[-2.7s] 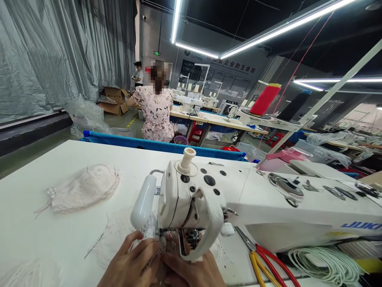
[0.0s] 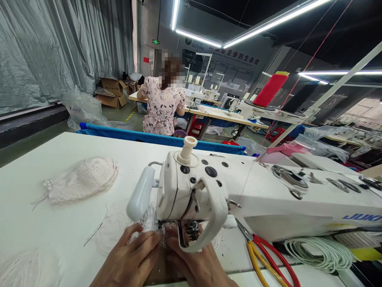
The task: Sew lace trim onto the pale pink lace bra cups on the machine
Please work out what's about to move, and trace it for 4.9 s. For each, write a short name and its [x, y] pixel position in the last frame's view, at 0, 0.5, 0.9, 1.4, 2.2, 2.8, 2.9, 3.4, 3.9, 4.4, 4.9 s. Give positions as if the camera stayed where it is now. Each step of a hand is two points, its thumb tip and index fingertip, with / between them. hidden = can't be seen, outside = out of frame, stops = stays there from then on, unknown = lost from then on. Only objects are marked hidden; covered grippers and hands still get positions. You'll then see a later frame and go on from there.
left hand: [152, 252]/[165, 248] [152, 253]/[164, 248] [151, 253]/[163, 251] [156, 252]/[164, 251] [158, 258]/[168, 254] [149, 249]/[163, 238] [147, 250]/[164, 239] [152, 232]/[158, 235] [150, 239]/[160, 239] [151, 246]/[159, 246] [152, 247]/[161, 244]
right hand: [173, 253]/[168, 243] [170, 249]/[167, 241] [170, 250]/[166, 242] [170, 249]/[166, 241] [169, 253]/[168, 249] [173, 253]/[168, 242] [172, 255]/[167, 244] [162, 255]/[161, 236] [160, 255]/[161, 235] [164, 257]/[161, 237] [171, 254]/[166, 241]

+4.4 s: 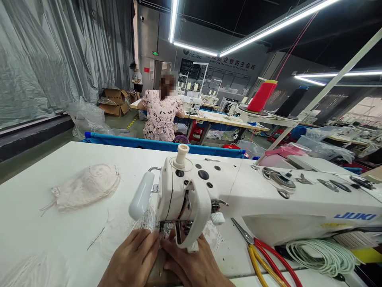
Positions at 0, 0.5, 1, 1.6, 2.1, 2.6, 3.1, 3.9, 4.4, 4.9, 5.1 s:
left hand: [152, 248]/[159, 250] [153, 251]/[162, 248] [154, 252]/[162, 256] [154, 252]/[162, 252] [157, 258]/[164, 255] [156, 250]/[163, 255] [153, 255]/[165, 250] [161, 259]/[166, 248] [153, 254]/[165, 250] [157, 256]/[164, 256] [157, 256]/[165, 255]
right hand: [164, 260]/[162, 241] [171, 257]/[167, 245] [176, 255]/[173, 251] [164, 263]/[160, 246] [174, 259]/[165, 243] [173, 249]/[165, 243] [168, 245]/[164, 245] [177, 244]/[167, 239] [175, 249]/[167, 240] [171, 252]/[166, 242] [173, 252]/[165, 242]

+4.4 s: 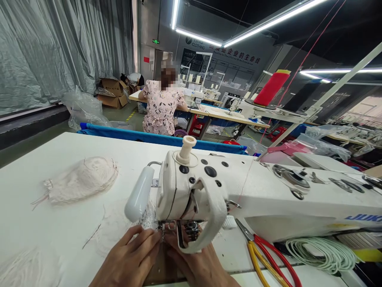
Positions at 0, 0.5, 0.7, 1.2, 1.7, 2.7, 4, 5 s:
right hand: [175, 247]/[167, 237] [171, 249]/[165, 238] [173, 250]/[165, 238] [170, 249]/[169, 249] [173, 252]/[164, 238] [172, 249]/[166, 241] [171, 249]/[166, 238] [175, 246]/[172, 241]

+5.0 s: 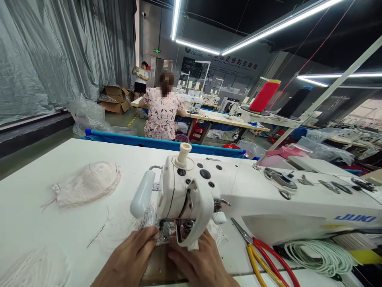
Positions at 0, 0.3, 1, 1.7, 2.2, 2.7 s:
pale pink lace bra cup with lace trim: [150, 221] [151, 226] [144, 237] [150, 224] [149, 223] [149, 221]
right hand: [175, 246]/[172, 242] [164, 258]/[159, 243] [156, 264]/[156, 249] [158, 274]/[158, 246] [159, 266]/[161, 249] [161, 265]/[158, 250]

